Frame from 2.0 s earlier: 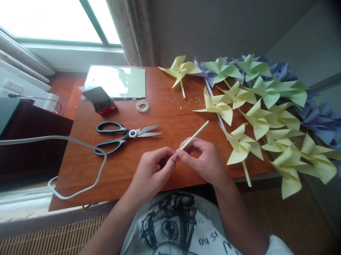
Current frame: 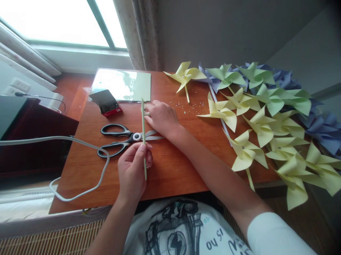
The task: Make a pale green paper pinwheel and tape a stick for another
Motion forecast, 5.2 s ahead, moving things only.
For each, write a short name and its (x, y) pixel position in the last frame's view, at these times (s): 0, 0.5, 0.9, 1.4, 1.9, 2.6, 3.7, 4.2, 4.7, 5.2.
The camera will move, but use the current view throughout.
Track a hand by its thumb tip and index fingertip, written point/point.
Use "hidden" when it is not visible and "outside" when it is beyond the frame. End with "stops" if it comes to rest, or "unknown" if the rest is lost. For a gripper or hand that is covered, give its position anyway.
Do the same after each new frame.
pale green rolled paper stick: (144, 140) (143, 140) (142, 139) (166, 137) (178, 138) (172, 138) (173, 140) stops
small roll of clear tape: (147, 110) (147, 112) (155, 122) (186, 145) (186, 145) (191, 142) (191, 145) stops
left hand: (146, 145)/(151, 149) (145, 145)/(149, 149) (145, 145)/(149, 150) (167, 142)/(171, 150) (176, 150)/(181, 158) (172, 148)/(178, 155) (175, 146)/(180, 151) stops
right hand: (146, 115)/(147, 114) (146, 116)/(148, 115) (159, 129)/(157, 130) (189, 155)/(187, 153) (192, 155)/(186, 149) (193, 150)/(194, 147) (191, 151)/(191, 149) (193, 151)/(189, 143) (195, 150)/(191, 147) (190, 153)/(186, 149)

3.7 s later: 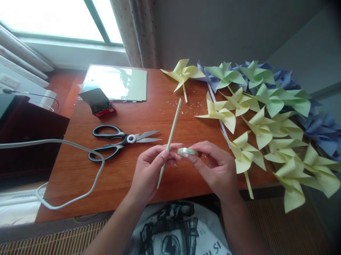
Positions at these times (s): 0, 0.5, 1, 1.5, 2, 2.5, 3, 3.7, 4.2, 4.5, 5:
pale green rolled paper stick: (169, 144) (170, 143) (169, 143) (171, 144) (172, 145) (167, 143) (168, 143) (170, 145) (173, 146) stops
left hand: (171, 151)/(177, 156) (171, 152)/(175, 157) (171, 151)/(176, 157) (173, 152)/(176, 156) (173, 153)/(176, 157) (168, 152)/(174, 155) (169, 152)/(176, 158) (172, 153)/(176, 162) (175, 154)/(180, 154) (177, 155)/(182, 158) (175, 157)/(181, 159)
right hand: (188, 156)/(188, 154) (191, 155)/(186, 148) (192, 154)/(188, 151) (187, 159)/(183, 155) (187, 157)/(184, 155) (192, 155)/(189, 153) (192, 153)/(188, 147) (192, 152)/(190, 149) (190, 156)/(188, 146) (189, 154)/(184, 149) (189, 156)/(187, 154)

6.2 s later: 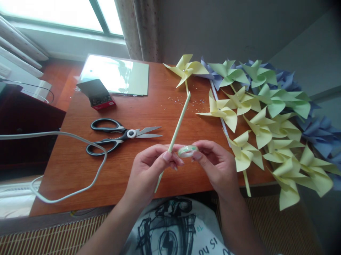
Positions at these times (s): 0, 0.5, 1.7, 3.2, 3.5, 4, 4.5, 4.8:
pale green rolled paper stick: (173, 142) (173, 142) (183, 145) (170, 146) stops
left hand: (173, 152)/(180, 153) (174, 153)/(180, 158) (181, 157)/(188, 158) (172, 147)/(174, 156) (172, 148)/(175, 156) (175, 149)/(178, 156) (173, 146)/(178, 151) (173, 146)/(177, 152)
right hand: (193, 153)/(193, 148) (191, 155)/(191, 150) (192, 163)/(184, 167) (192, 163)/(184, 167) (192, 162)/(185, 167) (186, 159)/(183, 167) stops

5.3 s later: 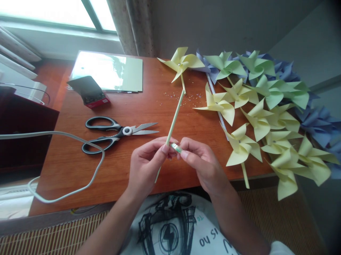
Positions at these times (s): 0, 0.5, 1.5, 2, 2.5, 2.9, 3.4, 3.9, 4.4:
small roll of clear tape: (177, 148) (178, 150) (179, 151) (180, 151) (179, 150) (179, 151) (178, 151) (176, 148) (174, 141)
left hand: (169, 146)/(175, 148) (170, 146)/(176, 148) (174, 150)/(178, 155) (174, 149)/(178, 155) (173, 149)/(178, 150) (172, 148)/(178, 150) (173, 149)/(179, 153) (166, 145)/(173, 148) (167, 149)/(173, 154)
right hand: (180, 153)/(183, 161) (182, 155)/(184, 162) (182, 154)/(187, 164) (183, 155)/(187, 163) (180, 154)/(188, 164) (181, 157)/(185, 165) (180, 156)/(185, 165) (182, 156)/(174, 156) (186, 143)/(181, 140)

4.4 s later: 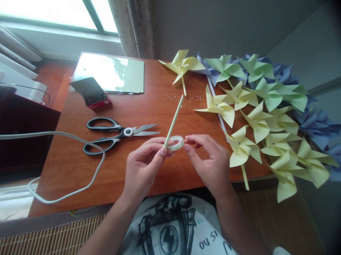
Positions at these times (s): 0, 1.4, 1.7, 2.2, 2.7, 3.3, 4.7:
pale green rolled paper stick: (167, 140) (167, 139) (174, 141) (165, 140) (174, 141) (168, 140) (163, 142)
small roll of clear tape: (175, 142) (173, 140) (172, 141) (173, 143) (172, 141) (175, 145) (179, 148)
left hand: (168, 150)/(174, 155) (169, 147)/(174, 151) (172, 154)/(178, 152) (167, 148)/(173, 153) (172, 154)/(178, 152) (169, 149)/(175, 154) (165, 145)/(168, 149)
right hand: (187, 145)/(182, 142) (188, 146)/(183, 147) (184, 147)/(179, 148) (190, 147)/(187, 149) (184, 147)/(180, 149) (187, 149)/(185, 152) (195, 143)/(185, 140)

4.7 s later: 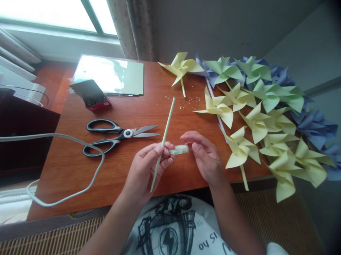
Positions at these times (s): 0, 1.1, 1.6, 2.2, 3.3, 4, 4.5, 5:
pale green rolled paper stick: (163, 144) (174, 144) (179, 144) (183, 145) (183, 145) (181, 145) (183, 145) (184, 146)
small roll of clear tape: (179, 149) (186, 151) (187, 154) (184, 155) stops
left hand: (165, 146)/(168, 150) (176, 151)/(176, 156) (175, 153)/(176, 157) (177, 156)/(177, 157) stops
right hand: (194, 145)/(185, 142) (184, 158)/(188, 159) (182, 160)/(193, 165) (179, 160)/(191, 166) (182, 156)/(190, 163) stops

